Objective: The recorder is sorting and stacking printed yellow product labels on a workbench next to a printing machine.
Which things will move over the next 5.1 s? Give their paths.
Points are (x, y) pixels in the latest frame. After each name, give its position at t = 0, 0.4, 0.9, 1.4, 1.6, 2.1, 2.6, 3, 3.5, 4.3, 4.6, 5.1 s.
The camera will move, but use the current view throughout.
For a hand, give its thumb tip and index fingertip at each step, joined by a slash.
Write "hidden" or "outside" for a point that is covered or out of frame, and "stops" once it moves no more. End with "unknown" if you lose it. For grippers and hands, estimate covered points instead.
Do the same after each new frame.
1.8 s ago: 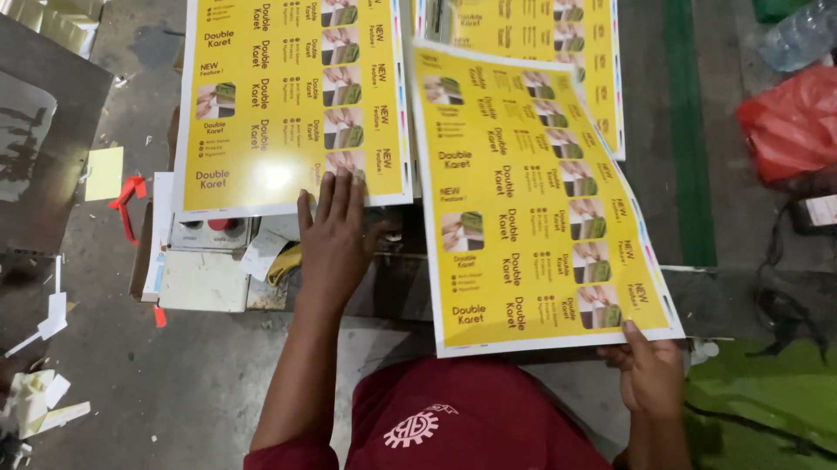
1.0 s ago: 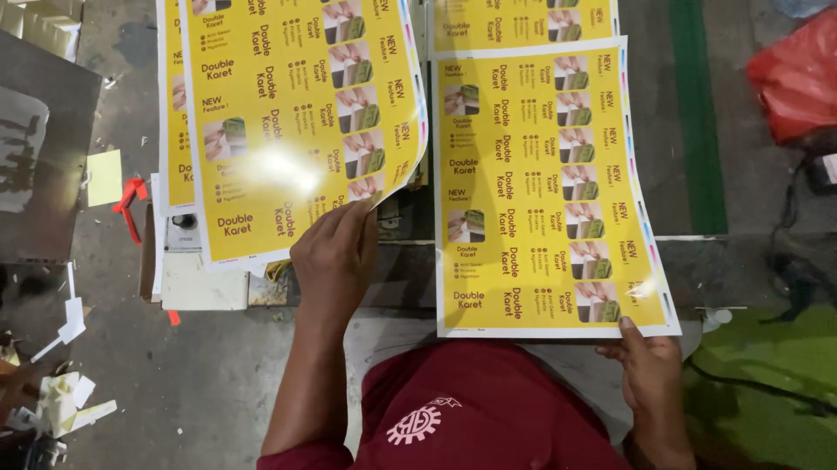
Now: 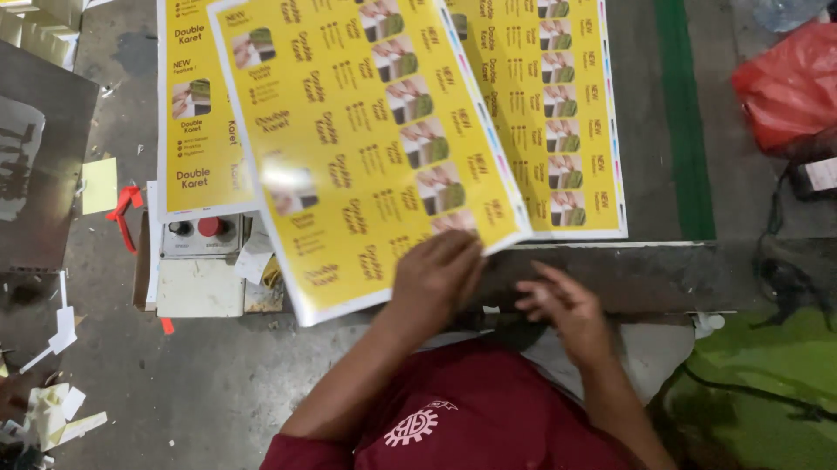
yellow printed label sheet: (366, 141) (410, 162) (531, 178) (550, 176) (540, 180) (511, 171) (512, 145) outside stops
yellow printed label sheet: (203, 98) (203, 98) (203, 98) (305, 97) (313, 104) (294, 108) (272, 116) (331, 132) (416, 141) (544, 168) (534, 177) (524, 172)
yellow printed label sheet: hidden hidden hidden hidden (172, 104) (172, 104) (172, 104) (172, 104) (172, 104) (219, 76) (245, 90) (278, 96)
left hand: (482, 257)/(482, 248) (480, 281)/(479, 256) (373, 206)/(330, 174) (338, 206)/(338, 184) (352, 210)/(351, 195) (355, 217)/(352, 201) (365, 211)/(366, 200) (450, 243)/(447, 228) (483, 277)/(476, 245) (334, 214)/(333, 194) (337, 204)/(338, 181) (355, 215)/(352, 195)
right hand: (539, 292)/(536, 265) (551, 287)/(543, 279) (638, 313)/(630, 303) (630, 330)/(621, 321) (623, 333)/(615, 329) (601, 327)/(594, 322) (590, 261)/(588, 254) (569, 268)/(568, 249) (532, 254)/(525, 244) (625, 288)/(620, 280) (613, 301)/(606, 294) (596, 300)/(587, 294)

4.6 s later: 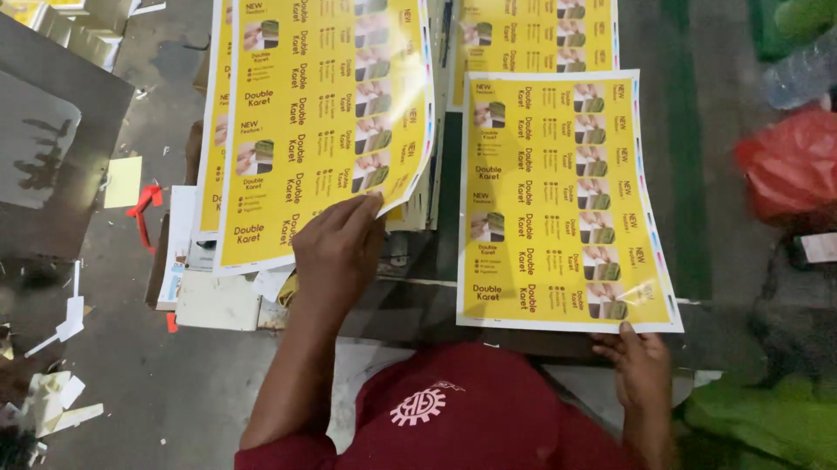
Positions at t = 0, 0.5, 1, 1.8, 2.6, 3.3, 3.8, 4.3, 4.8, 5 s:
yellow printed label sheet: (556, 202) (547, 197) (535, 155) (572, 102) (572, 102) hidden hidden hidden hidden hidden
yellow printed label sheet: (327, 117) (352, 121) (340, 132) (393, 187) (504, 229) (539, 198) (527, 153) (576, 38) stops
yellow printed label sheet: (212, 137) (212, 137) (212, 137) (212, 137) (212, 137) (212, 137) (212, 137) (212, 137) (422, 155) (438, 160)
left hand: (372, 218)/(376, 196) (387, 228)/(386, 209) (390, 226)/(390, 212) (487, 289)/(482, 261) (209, 248)/(189, 254) (201, 256)/(189, 256) (237, 229)/(216, 212) (351, 234)/(351, 215) (482, 266)/(483, 252) (509, 293)/(503, 265)
right hand: (626, 327)/(619, 320) (609, 325)/(601, 319) (595, 274)/(593, 263) (559, 281)/(557, 274) (629, 356)/(626, 345) (626, 339)/(622, 330) (598, 270)/(596, 266) (580, 277)/(585, 257) (491, 277)/(489, 254) (526, 267)/(523, 254)

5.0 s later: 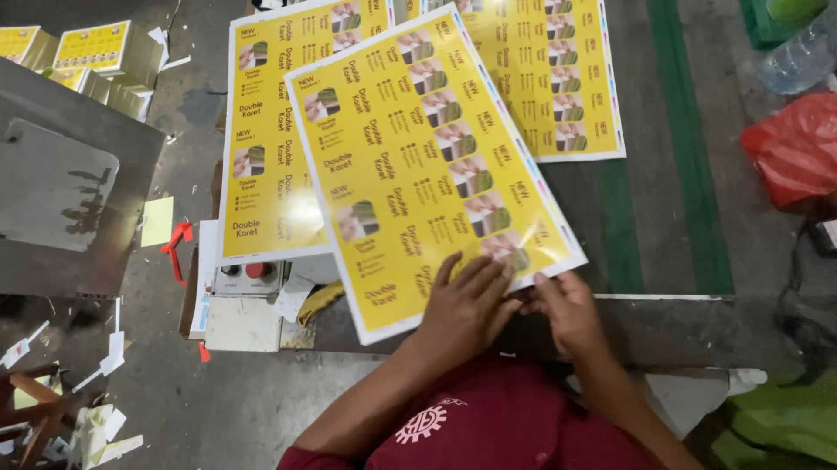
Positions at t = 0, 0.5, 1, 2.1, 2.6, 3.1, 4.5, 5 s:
yellow printed label sheet: (429, 172) (541, 194) (543, 195) (554, 93) (554, 93) (554, 93) hidden hidden
yellow printed label sheet: (268, 137) (268, 137) (322, 149) (399, 177) (505, 193) (555, 213) (548, 123) (548, 123)
yellow printed label sheet: hidden hidden hidden (314, 149) (314, 149) (314, 149) (408, 184) (499, 194)
left hand: (519, 301)/(511, 274) (410, 257)/(366, 219) (387, 254)/(384, 238) (520, 290)/(511, 273) (396, 237)/(390, 216) (376, 259)/(375, 234) (520, 301)/(517, 285) (403, 245)/(393, 219)
right hand: (539, 278)/(535, 265) (652, 316)/(649, 301) (625, 320)/(623, 308) (522, 289)/(509, 280) (636, 311)/(634, 298) (658, 341)/(653, 329) (526, 316)/(519, 292) (641, 308)/(637, 297)

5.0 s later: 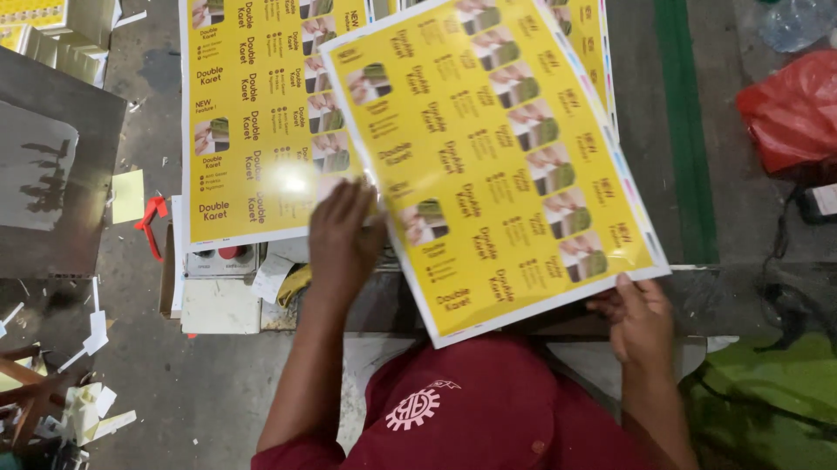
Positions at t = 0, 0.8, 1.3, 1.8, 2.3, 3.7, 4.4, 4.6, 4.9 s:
yellow printed label sheet: (487, 163) (543, 180) (525, 159) (523, 103) (523, 103) (523, 103) hidden hidden hidden
yellow printed label sheet: (268, 117) (299, 118) (299, 130) (302, 154) (428, 164) (513, 169) (496, 94) stops
yellow printed label sheet: hidden hidden (195, 141) (195, 141) (195, 141) (284, 110) (313, 140) (364, 155) (405, 145)
left hand: (384, 217)/(373, 190) (338, 219)/(338, 197) (362, 217)/(363, 210) (420, 247)/(421, 233) (486, 275)/(476, 238) (346, 209)/(347, 201) (426, 241)/(426, 231) (497, 262)/(488, 253) (456, 265)/(446, 231)
right hand: (626, 279)/(622, 268) (635, 313)/(629, 302) (605, 282)/(603, 273) (581, 276)/(582, 255) (576, 270)/(579, 251) (604, 287)/(609, 281) (559, 274)/(559, 255) (514, 276)/(506, 271) (550, 262)/(544, 255)

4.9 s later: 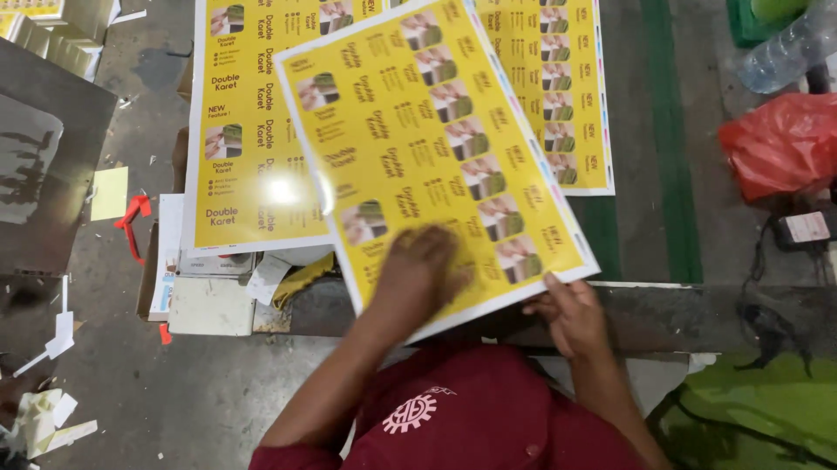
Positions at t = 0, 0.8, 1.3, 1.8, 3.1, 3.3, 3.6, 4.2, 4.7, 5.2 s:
yellow printed label sheet: (432, 159) (553, 200) (537, 199) (534, 154) (545, 45) (545, 45) (545, 45) (545, 45) hidden hidden
yellow printed label sheet: (255, 124) (328, 108) (342, 134) (340, 135) (546, 196) (562, 199) (554, 193) (539, 161) (573, 42) (573, 42)
yellow printed label sheet: hidden hidden (209, 147) (209, 147) (209, 147) (311, 120) (319, 122) (326, 131) (366, 142) (458, 167)
left hand: (464, 278)/(454, 244) (343, 216)/(342, 196) (375, 238)/(373, 223) (375, 232)/(376, 225) (387, 252)/(360, 205) (362, 233)/(359, 211) (359, 218)/(360, 208) (379, 227)/(382, 220) (452, 255)/(451, 247) (449, 268)/(447, 252)
right hand: (550, 278)/(543, 271) (623, 326)/(616, 318) (606, 325)/(601, 318) (596, 277)/(596, 265) (631, 321)/(627, 309) (628, 330)/(622, 318) (617, 331)/(610, 318) (592, 302)/(590, 293) (552, 291)/(550, 269) (561, 283)/(555, 273)

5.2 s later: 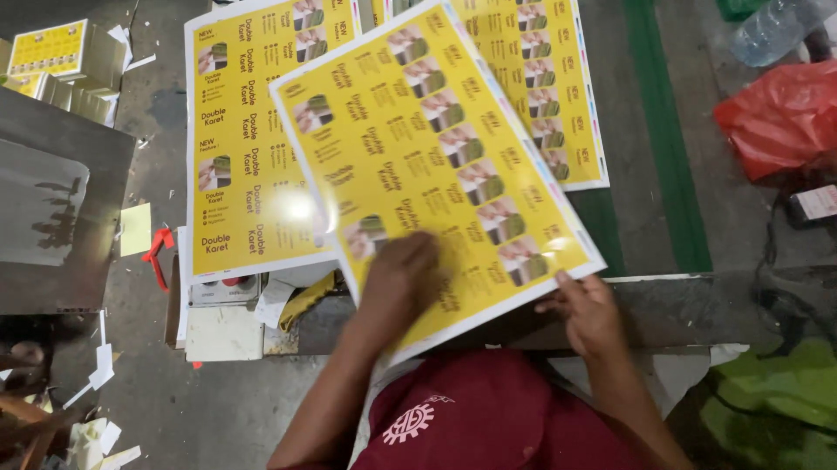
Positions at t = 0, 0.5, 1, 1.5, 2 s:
yellow printed label sheet: (432, 176) (549, 190) (536, 203) (519, 179) (512, 137)
yellow printed label sheet: (249, 144) (249, 144) (317, 140) (316, 147) (321, 160)
left hand: (440, 272)/(438, 257) (367, 266)/(344, 231) (351, 235)/(347, 226) (361, 239)/(359, 235) (393, 260)/(394, 250)
right hand: (565, 276)/(558, 267) (640, 308)/(634, 301) (627, 324)/(621, 317) (602, 298)/(597, 293) (579, 290)/(577, 272)

